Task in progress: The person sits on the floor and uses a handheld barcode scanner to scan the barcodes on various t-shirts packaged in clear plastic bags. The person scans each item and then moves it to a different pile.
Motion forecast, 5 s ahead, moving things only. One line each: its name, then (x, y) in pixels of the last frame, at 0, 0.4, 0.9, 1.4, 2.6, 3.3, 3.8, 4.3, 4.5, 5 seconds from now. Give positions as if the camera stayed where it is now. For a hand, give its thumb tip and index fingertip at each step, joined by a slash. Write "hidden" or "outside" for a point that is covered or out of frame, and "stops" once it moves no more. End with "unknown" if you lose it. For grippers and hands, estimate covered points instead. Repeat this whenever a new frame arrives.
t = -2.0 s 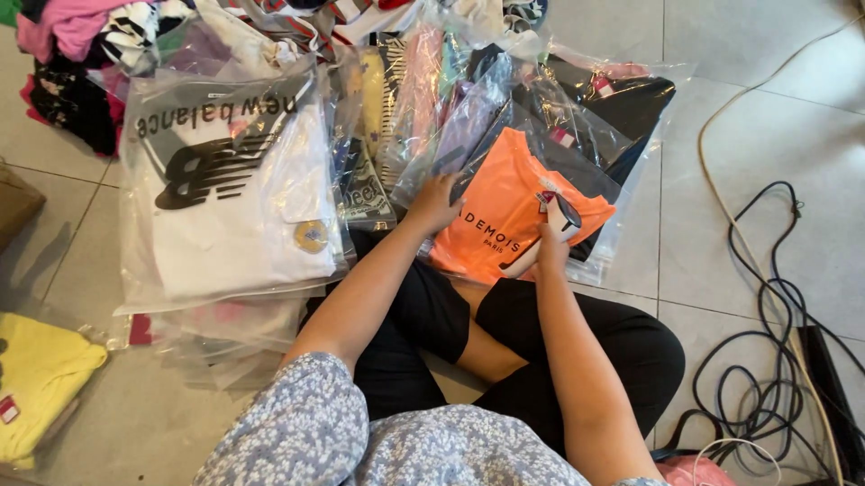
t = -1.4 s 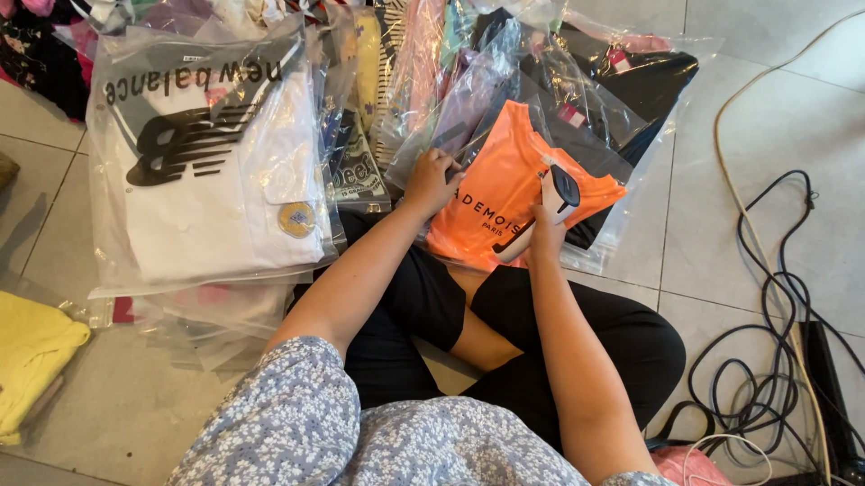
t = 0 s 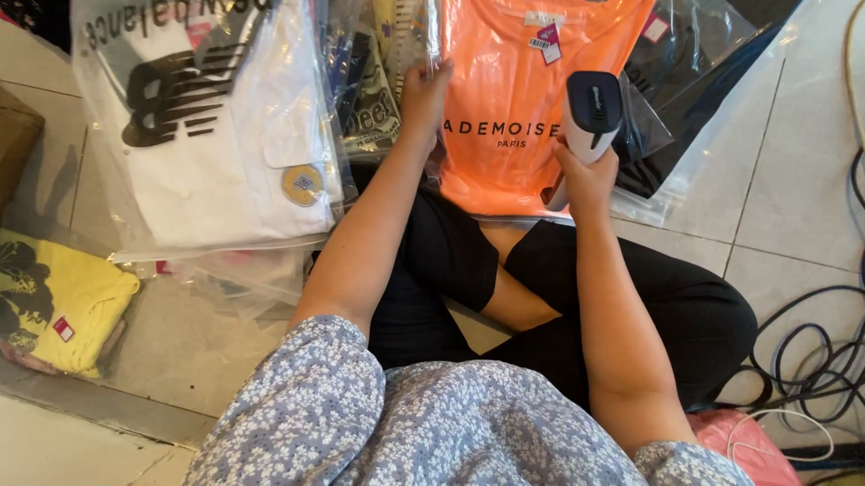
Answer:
white and black handheld barcode scanner: (591, 119) (579, 114) (573, 113) (576, 116) (569, 122) (575, 110) stops
left hand: (450, 60)/(439, 62) (462, 55)/(451, 65) (463, 54)/(446, 61) (460, 58)/(457, 85) (462, 57)/(458, 56) (461, 55)/(451, 84) (461, 57)/(454, 83) (460, 56)/(449, 82) (460, 56)/(452, 83) (464, 57)/(458, 83)
right hand: (556, 144)/(561, 140) (549, 143)/(556, 133) (544, 143)/(552, 139) (545, 142)/(550, 139) (537, 147)/(548, 147) (541, 133)/(552, 139) stops

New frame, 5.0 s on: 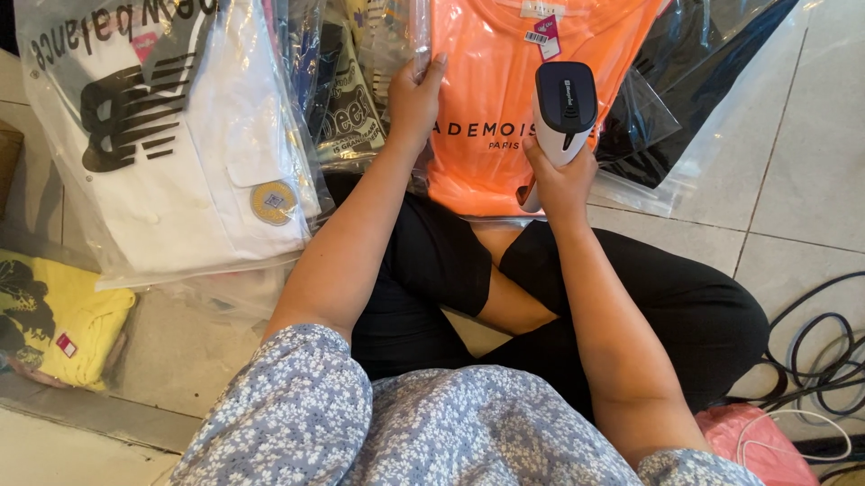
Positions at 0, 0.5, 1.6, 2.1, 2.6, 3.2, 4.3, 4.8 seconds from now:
white and black handheld barcode scanner: (564, 113) (560, 114) (587, 122) (641, 148) (615, 157) (600, 142) (592, 116) (576, 116)
bagged orange Mademoiselle t-shirt: (511, 103) (510, 104) (520, 111) (492, 46) (161, 109) (168, 117) stops
bagged dark t-shirt with outlined lettering: hidden hidden (530, 169) (530, 169) (530, 169) (530, 169) (534, 88) (517, 63)
left hand: (442, 56)/(438, 84) (442, 56)/(434, 86) (451, 102)/(451, 95) (419, 53)/outside (23, 127)/outside (514, 116)/(508, 38) (480, 67)/(471, 64) (446, 52)/(442, 39)
right hand: (527, 138)/(544, 147) (525, 141)/(539, 153) (549, 141)/(566, 139) (602, 149)/(599, 155) (577, 165)/(582, 165) (564, 156)/(568, 157) (550, 136)/(566, 133) (537, 142)/(538, 142)

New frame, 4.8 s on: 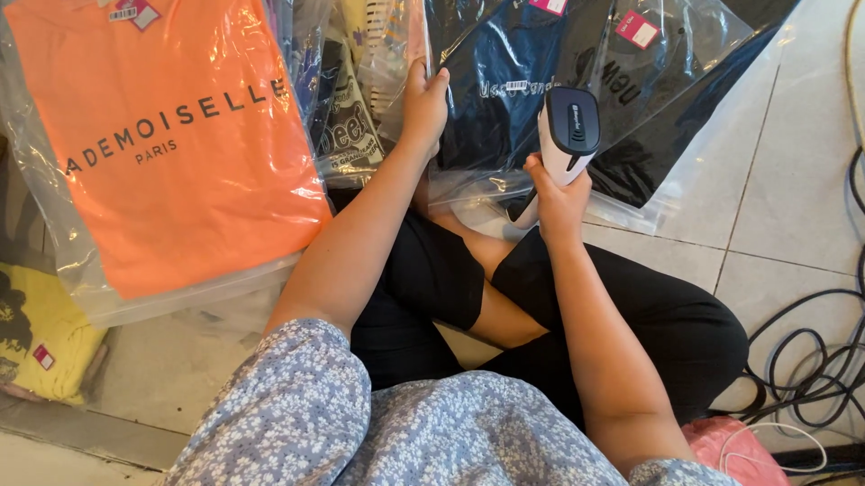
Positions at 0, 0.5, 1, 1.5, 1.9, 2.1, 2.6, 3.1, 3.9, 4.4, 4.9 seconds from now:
white and black handheld barcode scanner: (568, 136) (548, 137) (548, 139) (536, 141) (531, 143) stops
bagged dark t-shirt with outlined lettering: (511, 84) (508, 83) (501, 80) (505, 74) (505, 73) (503, 73) (500, 61) (497, 57) (498, 69) stops
left hand: (442, 71)/(439, 58) (441, 63)/(446, 59) (425, 66)/(421, 43) (436, 63)/(425, 37) (438, 63)/(435, 44) (438, 63)/(436, 47) (438, 61)/(427, 43) (426, 52)/(429, 32) (429, 53)/(425, 39) (431, 54)/(429, 39) (432, 55)/(432, 41)
right hand: (530, 160)/(531, 159) (515, 164)/(520, 164) (517, 167)/(521, 164) (510, 172)/(515, 169) (508, 174)/(514, 172) stops

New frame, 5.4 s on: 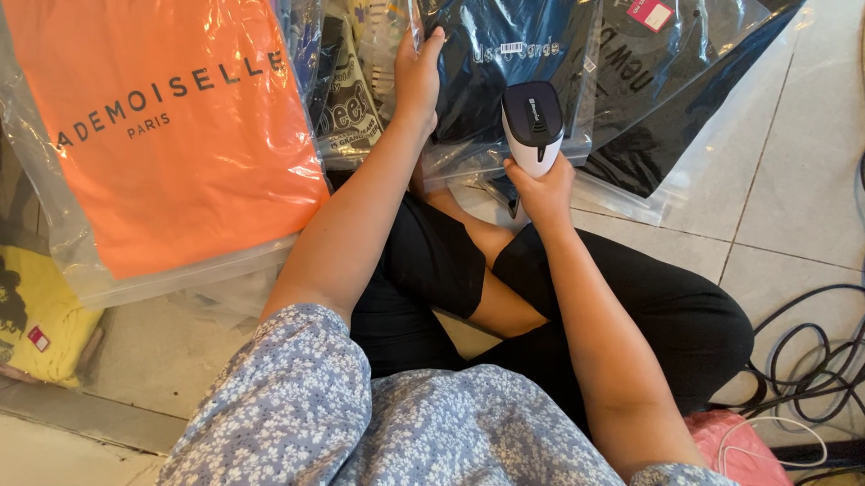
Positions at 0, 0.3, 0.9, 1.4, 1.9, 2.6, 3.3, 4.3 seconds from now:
white and black handheld barcode scanner: (532, 130) (531, 129) (533, 128) (593, 147) (600, 165) (593, 148) (586, 130) (593, 125)
bagged dark t-shirt with outlined lettering: (507, 51) (506, 51) (505, 51) (516, 74) (249, 51) (157, 97) stops
bagged black New Balance t-shirt: (632, 70) (632, 70) (632, 70) (632, 70) (632, 70) (632, 70) (632, 70) (566, 71)
left hand: (439, 33)/(433, 15) (437, 32)/(433, 14) (444, 32)/(440, 22) (463, 76)/(451, 39) (47, 16)/outside (453, 107)/(433, 14) (460, 81)/(440, 35) (493, 130)/(481, 111)
right hand: (509, 162)/(522, 164) (507, 163)/(522, 161) (509, 161)/(522, 162) (558, 160)/(569, 160) (564, 174)/(571, 170) (557, 160)/(567, 159) (554, 146)/(559, 145) (551, 149)/(568, 141)

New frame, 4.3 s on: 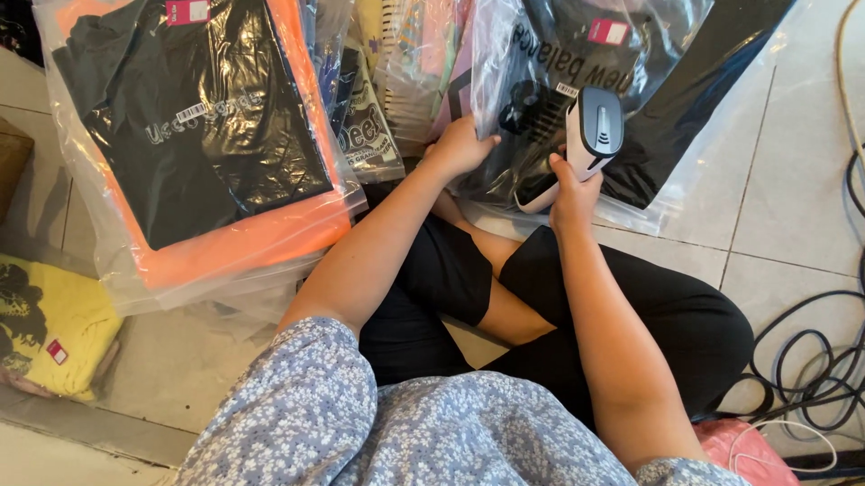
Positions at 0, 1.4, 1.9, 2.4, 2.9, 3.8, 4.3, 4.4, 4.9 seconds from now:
white and black handheld barcode scanner: (591, 136) (560, 137) stops
bagged black New Balance t-shirt: (565, 84) (553, 76) stops
left hand: (499, 142)/(487, 126) (460, 81)/(453, 76) (460, 79)/(460, 78) stops
right hand: (553, 159)/(568, 151) (532, 161)/(536, 159) stops

